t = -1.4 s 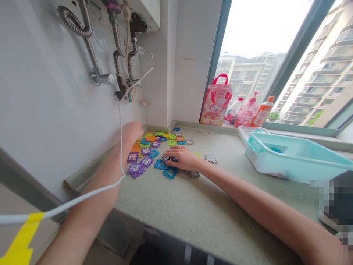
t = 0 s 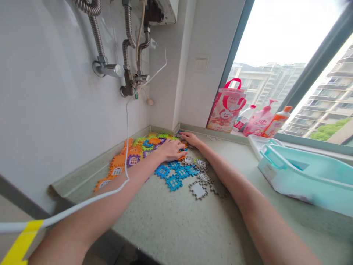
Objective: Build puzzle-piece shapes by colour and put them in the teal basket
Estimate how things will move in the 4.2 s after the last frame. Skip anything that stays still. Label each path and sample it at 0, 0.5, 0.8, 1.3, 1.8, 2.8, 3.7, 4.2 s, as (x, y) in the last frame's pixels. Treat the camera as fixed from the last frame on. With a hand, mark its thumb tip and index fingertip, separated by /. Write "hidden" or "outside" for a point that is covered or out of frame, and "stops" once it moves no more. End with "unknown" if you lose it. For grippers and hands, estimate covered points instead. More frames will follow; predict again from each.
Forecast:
grey square frame piece: hidden (186, 141) (203, 148) hidden hidden hidden hidden hidden
left hand: (187, 153)/(184, 151) (180, 150)/(179, 150) (187, 157)/(185, 156) (191, 165)/(194, 163) (196, 171)/(202, 157) (189, 175)/(192, 155) (119, 174)/(127, 158) (143, 159)/(141, 139)
right hand: (181, 136)/(178, 133) (192, 145)/(188, 143) (208, 153)/(204, 152) (224, 168)/(218, 162) (206, 177)/(199, 165) (208, 176)/(201, 172) (209, 183)/(204, 171) (209, 182)/(203, 170)

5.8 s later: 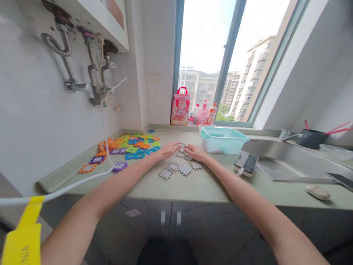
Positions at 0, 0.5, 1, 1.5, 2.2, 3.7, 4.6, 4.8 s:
first stack of grey puzzle pieces: (163, 154) (163, 154) (163, 150) (163, 149) (177, 151) (169, 149) (177, 153) (177, 153)
left hand: (182, 147)/(181, 144) (161, 133)/(167, 141) (159, 157)/(159, 148) (163, 152)/(163, 148) (179, 154)/(178, 148) (170, 153)/(168, 143) (178, 160)/(177, 143) (175, 161)/(175, 142)
right hand: (185, 149)/(184, 148) (184, 149)/(180, 147) (187, 153)/(185, 150) (185, 156)/(188, 155) (183, 157)/(184, 155) (182, 159)/(180, 155) (183, 149)/(181, 144) (178, 157)/(177, 152)

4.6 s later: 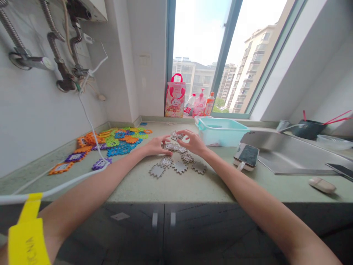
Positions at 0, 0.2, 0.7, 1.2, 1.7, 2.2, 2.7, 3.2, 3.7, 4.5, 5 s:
first stack of grey puzzle pieces: (170, 146) (171, 147) (171, 145) (192, 119) hidden hidden hidden hidden hidden hidden hidden
grey square frame piece: (176, 138) (176, 138) (176, 138) (176, 138) (176, 138) (176, 138) (183, 140) (183, 138) (183, 147) hidden hidden
grey window puzzle piece: (166, 162) (166, 162) (166, 162) (166, 162) (166, 162) (166, 162) (166, 162) (161, 147) (163, 146) (165, 152) (166, 150)
left hand: (172, 155)/(171, 136) (168, 156)/(169, 135) (165, 155)/(166, 137) (164, 155)/(166, 137) (165, 155)/(166, 138) (165, 154)/(166, 137) (166, 154)/(166, 142) (162, 145)/(159, 143) (163, 150)/(160, 145) (164, 154)/(159, 151) (178, 175)/(183, 163)
right hand: (178, 142)/(176, 136) (172, 151)/(171, 146) (172, 151)/(172, 146) (194, 125)/(194, 120) (213, 118)/(216, 124) (179, 139)/(177, 137) (181, 141)/(184, 144) (184, 141)/(184, 138) (184, 151)/(184, 148) (189, 157)/(188, 153) (188, 148)/(187, 145)

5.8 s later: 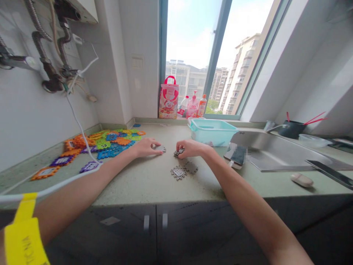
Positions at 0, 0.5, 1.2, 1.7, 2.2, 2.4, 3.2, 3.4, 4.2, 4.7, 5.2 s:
second stack of grey puzzle pieces: (179, 152) (183, 150) (190, 169) (177, 148) (159, 148) (159, 151) (170, 133) (204, 105) hidden hidden hidden
single grey puzzle piece: hidden hidden hidden hidden hidden hidden (173, 150) (173, 150) (173, 153) (190, 118) hidden
left hand: (163, 153)/(161, 147) (177, 176)/(181, 164) (162, 156)/(161, 151) (163, 157)/(164, 145) (148, 131)/(154, 131) (150, 132)/(156, 134) (149, 131)/(156, 136) (150, 132)/(157, 136) (155, 134)/(158, 143) stops
right hand: (180, 158)/(177, 152) (185, 154)/(183, 149) (188, 171)/(189, 165) (175, 150)/(174, 146) (159, 149)/(154, 144) (155, 156)/(152, 148) (166, 133)/(163, 128) (198, 106)/(199, 98) (173, 150)/(172, 147) (189, 122)/(187, 111) (198, 118)/(202, 125)

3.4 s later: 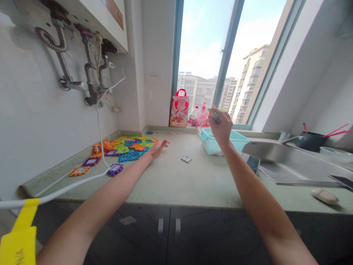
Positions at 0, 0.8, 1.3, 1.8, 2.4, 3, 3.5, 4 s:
single grey puzzle piece: (186, 158) (187, 159) (203, 129) hidden hidden hidden hidden hidden
purple window puzzle piece: (115, 169) (115, 169) (115, 169) (115, 169) (115, 169) (115, 169) (103, 164) (103, 167)
left hand: (165, 139)/(170, 144) (169, 141)/(171, 150) (169, 142)/(170, 151) (170, 143)/(170, 152) (172, 146)/(170, 154) (159, 180)/(163, 171) (105, 167)/(112, 161) (126, 154)/(132, 149)
right hand: (209, 117)/(211, 110) (185, 156)/(183, 154) (201, 131)/(200, 121) (210, 127)/(213, 134) (202, 138)/(199, 138) (183, 154)/(179, 153) (171, 167)/(163, 163) (129, 162)/(126, 153)

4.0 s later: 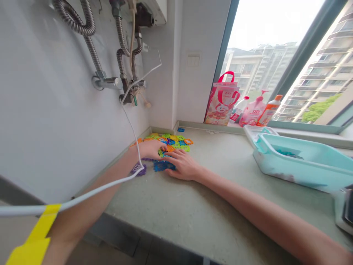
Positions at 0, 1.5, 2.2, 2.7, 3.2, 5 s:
orange puzzle piece: (202, 167) (202, 167) (202, 167) (213, 186) (209, 184) (204, 177)
bunch of blue puzzle pieces: (164, 166) (204, 175) (207, 172) (211, 168) (210, 168) (222, 181)
left hand: (160, 158)/(166, 152) (172, 157)/(172, 145) (181, 167)/(184, 157) (184, 172)/(190, 153) (174, 155)/(173, 143) (217, 152)/(213, 153)
right hand: (167, 172)/(162, 160) (205, 180)/(197, 173) (204, 172)/(202, 170) (200, 180)/(196, 163) (200, 179)/(196, 164) (211, 163)/(211, 154)

